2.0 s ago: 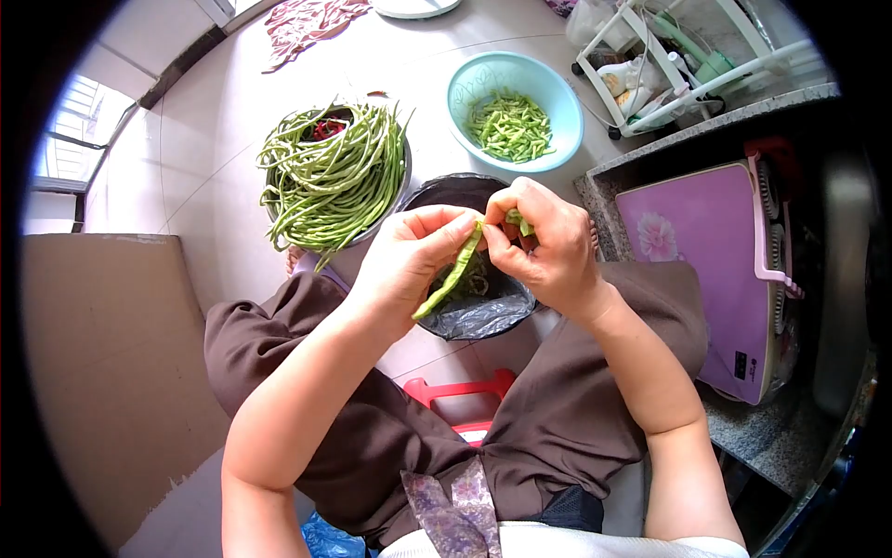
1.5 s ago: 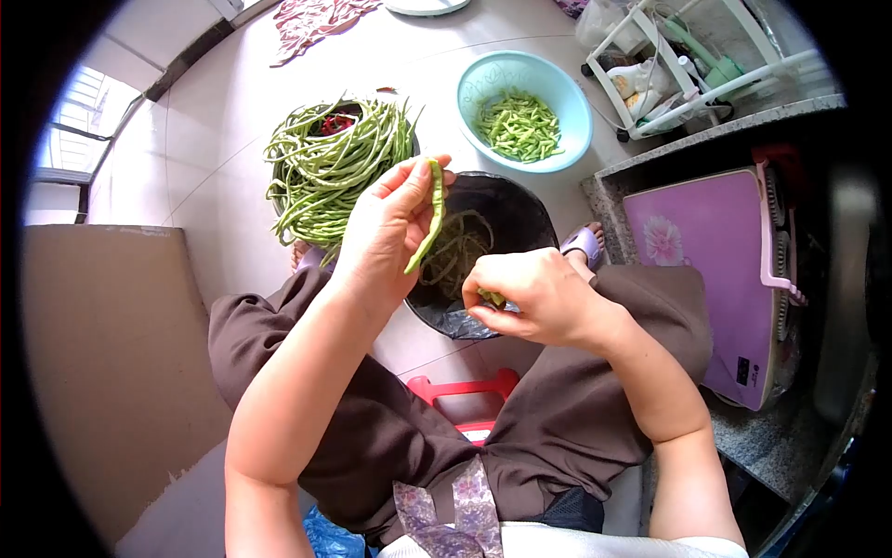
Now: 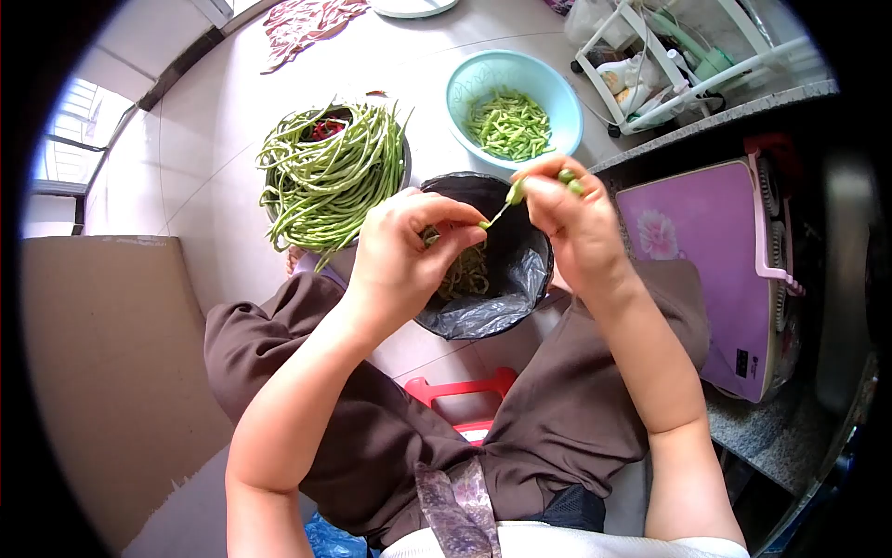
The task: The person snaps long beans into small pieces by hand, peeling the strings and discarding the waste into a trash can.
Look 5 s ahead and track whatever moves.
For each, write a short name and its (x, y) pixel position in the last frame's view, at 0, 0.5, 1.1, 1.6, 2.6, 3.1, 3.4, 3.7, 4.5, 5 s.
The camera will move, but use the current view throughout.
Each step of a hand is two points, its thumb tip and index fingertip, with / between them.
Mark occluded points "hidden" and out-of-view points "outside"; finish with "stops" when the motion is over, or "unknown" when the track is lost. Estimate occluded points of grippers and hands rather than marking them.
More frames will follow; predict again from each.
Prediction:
green bean section: (477, 226) (470, 242) (433, 203) (448, 213) (473, 211) (434, 198) (416, 193) (441, 212) hidden hidden
handful of green bean pieces: (555, 183) (535, 227) (508, 259) (527, 232) (544, 215) (545, 221) (539, 232) (530, 227) hidden hidden
left hand: (471, 240)/(474, 229) (473, 212)/(482, 211) (409, 178)/(423, 173) (420, 186)/(432, 184) (472, 220)/(472, 206) (410, 174)/(423, 165) (389, 167)/(409, 156) (425, 184)/(440, 176) (472, 252)/(476, 250) (395, 208)/(407, 206)
right hand: (532, 182)/(524, 179) (524, 191)/(496, 188) (480, 276)/(488, 266) (482, 245)/(488, 242) (501, 216)/(500, 222) (497, 230)/(492, 231) (496, 250)/(497, 249) (487, 239)/(477, 244) (541, 113)/(546, 122) (358, 200)/(363, 189)

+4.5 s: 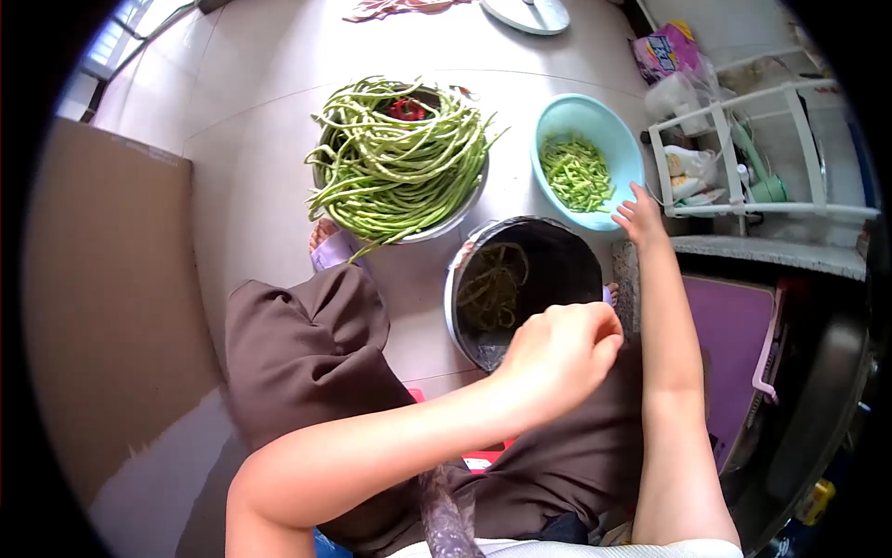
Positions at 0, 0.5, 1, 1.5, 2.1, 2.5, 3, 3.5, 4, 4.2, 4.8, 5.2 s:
pale yellow-green long bean: hidden (385, 151) (387, 159) (706, 258) (631, 364) (659, 343) (660, 351) (662, 338) (605, 395) (600, 343) (577, 318) (575, 337)
left hand: (615, 340)/(608, 334) (594, 292)/(593, 287) (600, 307)/(594, 306) (623, 344)/(622, 301) (662, 333)/(663, 323) (628, 348)/(642, 333) (642, 351)/(669, 343) (649, 346)/(659, 335) (649, 325)/(649, 321) (634, 282)/(636, 278) (637, 245)/(654, 237) (651, 268)/(661, 263)
right hand: (627, 186)/(624, 194) (427, 201)/(433, 191) (437, 190)/(438, 178) (708, 297)/(701, 217) (664, 360)/(651, 356) (700, 346)/(718, 315) (669, 351)/(681, 358) (687, 350)/(679, 339) (666, 344)/(672, 339) (653, 351)/(658, 351) (596, 334)/(594, 335) (592, 338)/(591, 335)

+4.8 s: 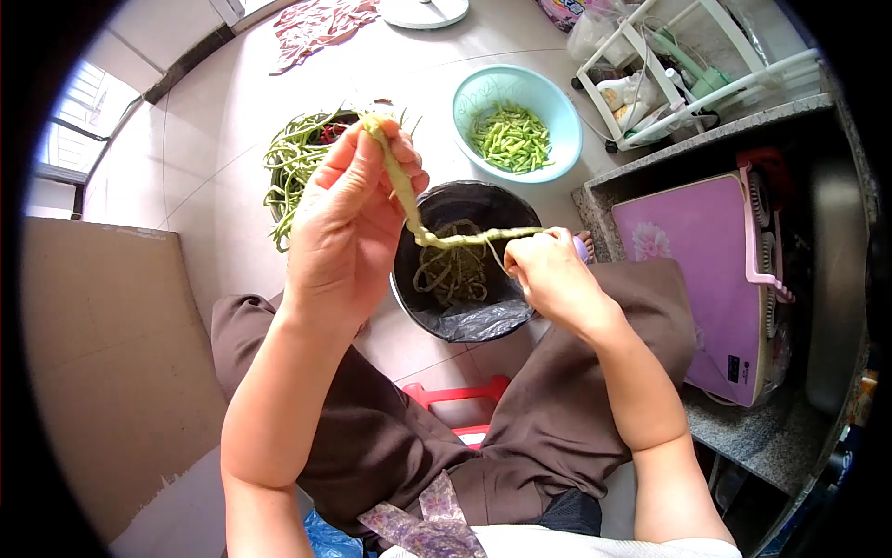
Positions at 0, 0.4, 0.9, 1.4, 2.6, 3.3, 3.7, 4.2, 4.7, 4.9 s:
pale yellow-green long bean: (424, 236) (422, 252) (490, 249) (493, 274) (488, 254) (503, 264) (518, 246) (519, 241) (522, 238) (501, 259)
left hand: (359, 139)/(392, 126) (402, 150)/(433, 145) (491, 203)/(504, 197) (478, 194)/(478, 193) (472, 206)/(473, 210) (452, 166)/(467, 180) (460, 181)/(477, 174) (488, 194)/(483, 192) (475, 188)/(482, 178) (493, 202)/(489, 202)
right hand: (515, 265)/(514, 267) (508, 269)/(510, 268) (497, 221)/(488, 205) (501, 202)/(483, 220) (488, 197)/(486, 211) (479, 210)/(475, 211) (491, 198)/(486, 204) (512, 187)/(500, 197) (509, 190)/(497, 192) (497, 198)/(484, 204)

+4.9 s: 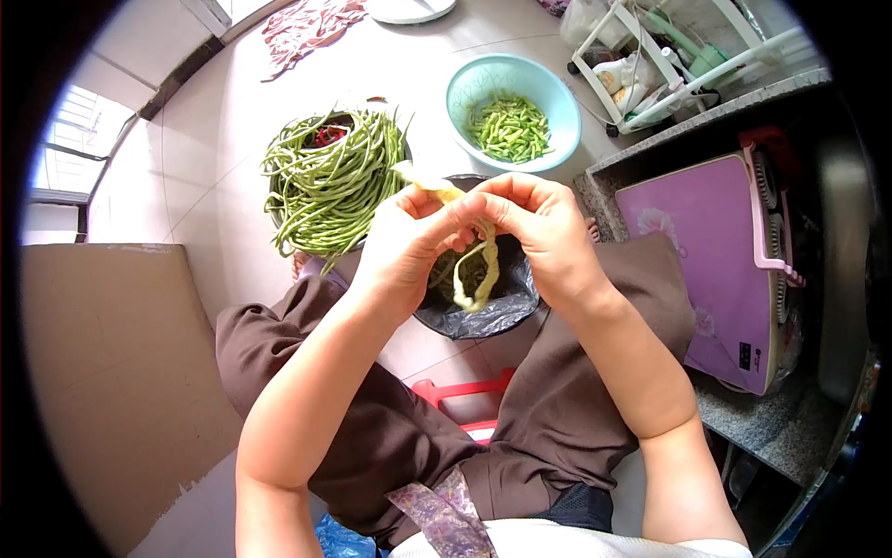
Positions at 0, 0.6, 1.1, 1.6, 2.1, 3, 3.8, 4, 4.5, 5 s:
pale yellow-green long bean: (489, 258) (479, 229) (492, 237) (490, 210) (491, 237) (495, 230) (481, 238) (485, 234) (476, 223) (460, 208)
left hand: (477, 200)/(475, 200) (434, 180)/(433, 169) (463, 189)/(468, 190) (446, 188)/(449, 177) (466, 195)/(469, 192) (477, 194)/(475, 199) (467, 193)/(453, 201) (467, 193)/(460, 194) (442, 180)/(442, 166) (462, 186)/(456, 191)
right hand: (481, 195)/(469, 203) (480, 195)/(474, 193) (483, 184)/(469, 195) (489, 189)/(485, 194) (488, 182)/(474, 190) (486, 185)/(473, 197) (472, 198)/(467, 204) (482, 189)/(469, 197) (481, 195)/(468, 201) (470, 203)/(462, 207)

